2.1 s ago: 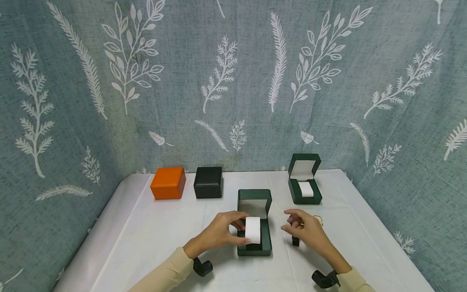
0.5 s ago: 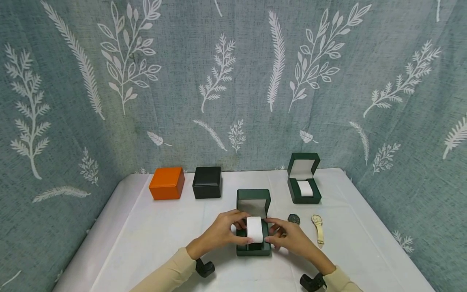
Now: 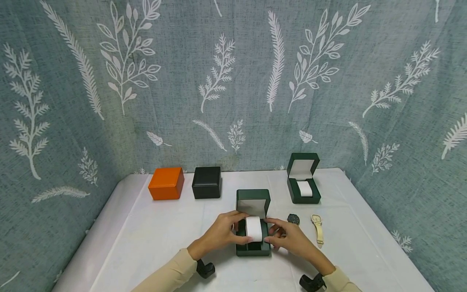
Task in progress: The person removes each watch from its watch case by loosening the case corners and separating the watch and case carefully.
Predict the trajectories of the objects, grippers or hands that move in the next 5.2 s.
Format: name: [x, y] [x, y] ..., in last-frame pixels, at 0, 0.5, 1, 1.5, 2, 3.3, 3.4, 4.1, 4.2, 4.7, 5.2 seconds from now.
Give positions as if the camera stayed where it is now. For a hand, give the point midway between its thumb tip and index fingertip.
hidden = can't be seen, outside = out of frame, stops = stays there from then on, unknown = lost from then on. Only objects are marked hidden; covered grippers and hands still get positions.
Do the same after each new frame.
green watch box: [253, 224] [253, 224] [253, 224] [253, 224] [253, 224] [254, 220] [255, 216] [263, 186] [265, 183] [268, 181] [267, 180]
white watch cushion: [254, 230] [253, 232] [253, 233] [253, 234] [253, 234] [254, 230] [254, 224] [264, 195] [265, 193] [269, 190] [268, 189]
left hand: [246, 226] [245, 229] [246, 229] [246, 232] [235, 226] [235, 228] [236, 223] [246, 194] [248, 192] [252, 188] [252, 187]

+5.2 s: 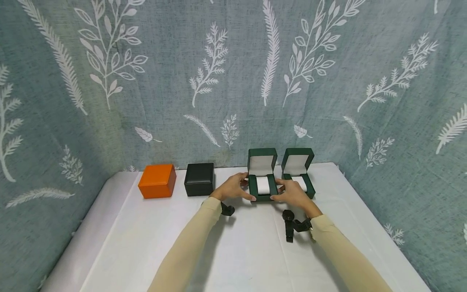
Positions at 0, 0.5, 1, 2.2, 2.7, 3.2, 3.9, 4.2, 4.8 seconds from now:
left hand: [247, 184] [248, 185] [249, 185] [234, 216] [227, 229] [225, 227] [197, 205] [185, 196] [176, 183]
right hand: [266, 187] [267, 188] [266, 189] [262, 207] [258, 226] [258, 230] [247, 224] [239, 220] [219, 209]

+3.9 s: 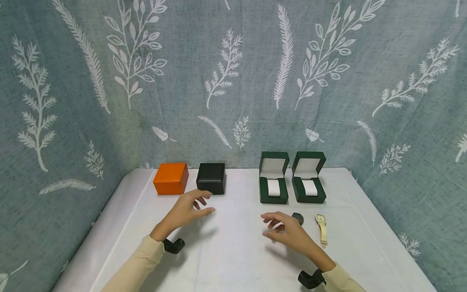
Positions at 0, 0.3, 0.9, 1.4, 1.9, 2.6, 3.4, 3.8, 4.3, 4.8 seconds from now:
black watch box: [211, 178] [211, 178] [211, 178] [211, 178] [211, 178] [210, 179] [211, 180] [211, 181] [213, 183] [216, 192]
left hand: [208, 202] [197, 194] [189, 181] [192, 174] [192, 172] [195, 174] [196, 175] [196, 175] [197, 178] [200, 188]
right hand: [256, 223] [248, 219] [229, 207] [222, 195] [218, 188] [215, 188] [216, 186] [216, 187] [218, 191] [222, 200]

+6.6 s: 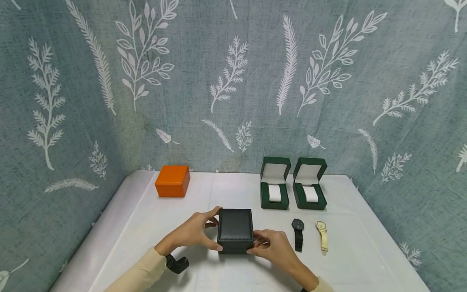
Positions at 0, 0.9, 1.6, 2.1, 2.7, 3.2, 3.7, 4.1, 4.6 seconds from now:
left hand: [219, 225] [219, 230] [217, 233] stops
right hand: [242, 240] [244, 247] [245, 231] [241, 233] [240, 230] [241, 223] [242, 217] [242, 211] [245, 208]

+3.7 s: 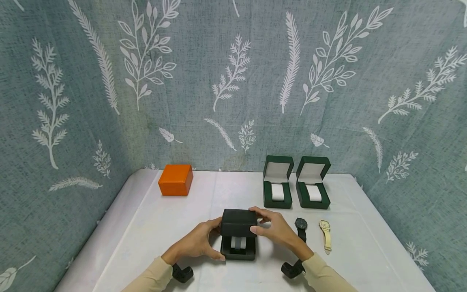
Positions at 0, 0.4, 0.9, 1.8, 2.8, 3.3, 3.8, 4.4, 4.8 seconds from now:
right hand: [244, 216] [245, 210] [248, 207] [250, 202] [248, 225] [245, 236] stops

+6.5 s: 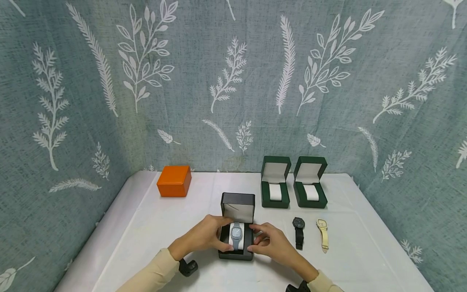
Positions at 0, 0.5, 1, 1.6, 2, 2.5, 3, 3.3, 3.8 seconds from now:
blue-gray wristwatch: [236, 233] [235, 230] [237, 231] [238, 230] [239, 229] [241, 230] [242, 229] [242, 230] [247, 230]
right hand: [242, 236] [243, 232] [234, 229] [230, 231] [228, 232] [230, 231] [231, 230] [232, 231] [237, 231]

